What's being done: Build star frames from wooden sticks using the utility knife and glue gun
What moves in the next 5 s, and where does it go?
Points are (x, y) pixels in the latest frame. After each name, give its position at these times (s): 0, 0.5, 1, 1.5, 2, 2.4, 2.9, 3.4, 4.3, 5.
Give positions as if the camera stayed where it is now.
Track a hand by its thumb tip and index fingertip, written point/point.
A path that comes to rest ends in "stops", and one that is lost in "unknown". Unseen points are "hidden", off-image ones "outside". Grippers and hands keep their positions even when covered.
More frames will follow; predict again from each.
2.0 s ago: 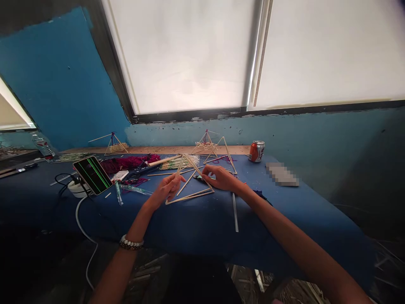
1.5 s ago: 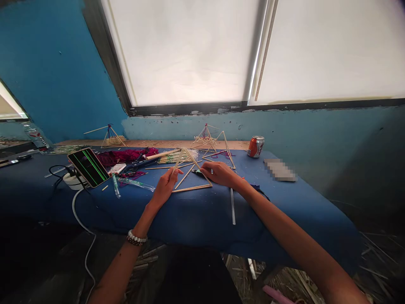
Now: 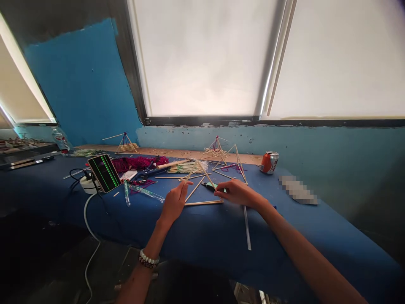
wooden stick star frame: (199, 187) (199, 186) (197, 187) (198, 187) (199, 188) (199, 187) (202, 185) (201, 177) (196, 176) (198, 175)
left hand: (187, 185)/(192, 186) (182, 185)/(187, 183) (177, 200)/(176, 200) (176, 201)/(175, 200) (175, 203)/(175, 202) (176, 201)/(175, 201) (189, 180)/(194, 178) (191, 173)/(191, 181) (190, 172)/(188, 181) (189, 173)/(188, 180)
right hand: (214, 193)/(217, 196) (214, 192)/(217, 194) (214, 191)/(218, 194) (214, 191)/(219, 195) (214, 193)/(220, 198) (215, 193)/(222, 198) (219, 181)/(222, 187) (223, 175)/(223, 182) (214, 180)/(210, 168) (215, 175)/(212, 180)

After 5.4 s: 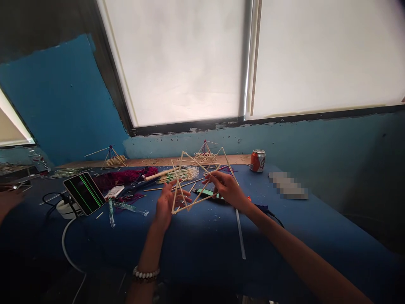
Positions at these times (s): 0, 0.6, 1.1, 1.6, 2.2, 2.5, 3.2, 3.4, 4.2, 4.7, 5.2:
wooden stick star frame: (190, 181) (191, 182) (191, 180) (191, 183) (193, 181) (195, 181) (198, 177) (197, 170) (196, 160) stops
left hand: (172, 181)/(182, 181) (186, 181)/(188, 184) (183, 182)/(181, 186) (183, 184)/(179, 181) (182, 183)/(180, 180) (185, 187)/(180, 179) (181, 180)/(182, 181) (184, 173)/(184, 175) (182, 163)/(184, 162) (185, 164)/(186, 164) (185, 165)/(186, 164)
right hand: (208, 176)/(205, 180) (209, 176)/(206, 173) (208, 177)/(207, 172) (208, 178)/(209, 177) (207, 179)/(208, 176) (207, 178)/(209, 176) (211, 182)/(211, 175) (212, 171)/(213, 167) (209, 167)/(209, 165) (211, 163)/(211, 163) (213, 161)/(211, 163)

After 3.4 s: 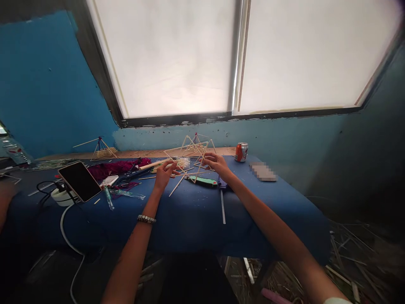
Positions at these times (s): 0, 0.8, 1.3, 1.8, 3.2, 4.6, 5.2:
wooden stick star frame: (189, 160) (188, 151) (189, 152) (189, 152) (190, 152) (184, 149) (165, 140)
left hand: (178, 162)/(177, 164) (176, 153)/(177, 153) (178, 154)/(179, 154) (178, 155)/(179, 155) (178, 155)/(179, 155) (173, 148)/(175, 148) (157, 141)/(157, 143)
right hand: (202, 160)/(203, 157) (199, 156)/(200, 155) (201, 153)/(201, 153) (202, 151)/(201, 153) (202, 153)/(202, 154) (195, 148)/(195, 151) (171, 142)/(171, 144)

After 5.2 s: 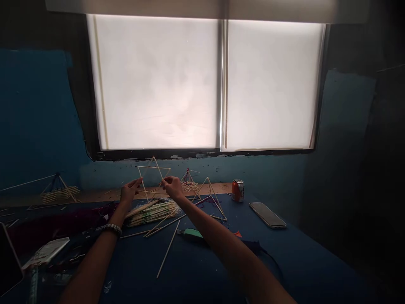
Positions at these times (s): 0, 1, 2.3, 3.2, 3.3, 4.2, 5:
wooden stick star frame: (154, 178) (149, 181) (145, 179) (146, 179) (146, 179) (149, 179) (167, 174)
left hand: (143, 179)/(143, 182) (143, 180)/(142, 181) (143, 181)/(143, 183) (144, 181)/(144, 182) (144, 181)/(144, 182) (146, 180)/(147, 182) (156, 180)/(155, 180)
right hand: (162, 182)/(161, 184) (153, 184)/(153, 184) (147, 185)/(148, 187) (149, 184)/(149, 187) (150, 184)/(150, 186) (152, 185)/(152, 186) (181, 175)/(179, 178)

